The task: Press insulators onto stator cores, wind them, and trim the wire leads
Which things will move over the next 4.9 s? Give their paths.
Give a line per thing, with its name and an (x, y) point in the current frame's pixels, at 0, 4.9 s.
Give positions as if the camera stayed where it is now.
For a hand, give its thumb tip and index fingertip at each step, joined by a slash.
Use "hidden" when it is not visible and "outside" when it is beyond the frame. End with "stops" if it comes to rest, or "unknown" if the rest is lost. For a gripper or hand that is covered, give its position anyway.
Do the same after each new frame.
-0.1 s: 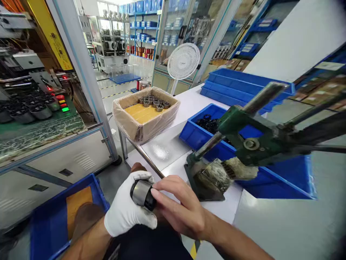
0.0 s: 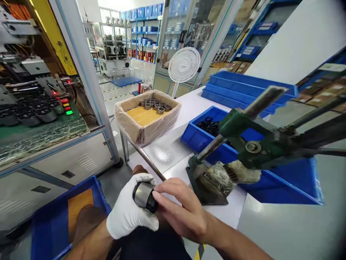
left hand: (158, 234)/(151, 180) (167, 112)/(164, 110)

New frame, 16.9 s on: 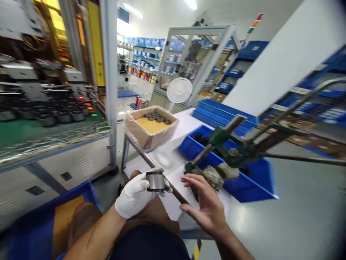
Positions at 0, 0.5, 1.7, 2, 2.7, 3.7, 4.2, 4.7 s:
steel stator core: (155, 181) (31, 227) hidden hidden hidden hidden hidden hidden
left hand: (148, 182)/(163, 171) (17, 223)/(43, 200) outside outside outside outside outside outside
right hand: (180, 204)/(184, 181) (51, 220)/(15, 214) (35, 144)/(38, 148) outside outside outside outside outside

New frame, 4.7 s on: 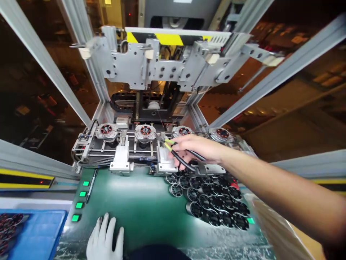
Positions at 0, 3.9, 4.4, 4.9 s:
black and yellow wire cutters: (170, 146) (161, 212) (162, 214) (164, 217)
copper-wound stator: (106, 130) (106, 130) (105, 137) (106, 184)
left hand: (116, 229)/(114, 219) (111, 199)/(103, 183) (111, 143)/(106, 135) (108, 200)/(105, 194)
right hand: (172, 151)/(171, 151) (179, 240)/(170, 216) unknown

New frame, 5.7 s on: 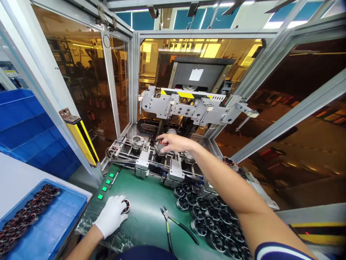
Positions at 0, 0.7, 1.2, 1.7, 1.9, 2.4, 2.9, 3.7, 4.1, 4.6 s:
copper-wound stator: (125, 207) (136, 197) stops
copper-wound stator: (161, 145) (148, 199) stops
copper-wound stator: (192, 152) (192, 152) (191, 146) (144, 190) (113, 220) (130, 208) stops
copper-wound stator: (229, 162) (223, 156) (219, 152) (231, 158) (185, 184) (142, 212) stops
stator core with black insulators: hidden hidden hidden hidden hidden hidden (191, 225) (174, 226) (166, 222) (153, 143)
left hand: (126, 216)/(127, 210) (181, 159)/(188, 145) (192, 156)/(190, 149) (146, 204)/(143, 196) (109, 234)/(108, 229) (128, 218)/(124, 205) (156, 229)/(153, 205) (168, 233)/(172, 215) (169, 236)/(162, 208) (117, 215)/(113, 203)
right hand: (160, 154)/(163, 153) (209, 164)/(207, 159) (216, 160)/(220, 156) (224, 157)/(233, 162) (191, 193)/(189, 193) (166, 226)/(165, 216) (195, 233)/(191, 231) (178, 239)/(170, 233) (172, 230)/(166, 231) (152, 145)/(152, 146)

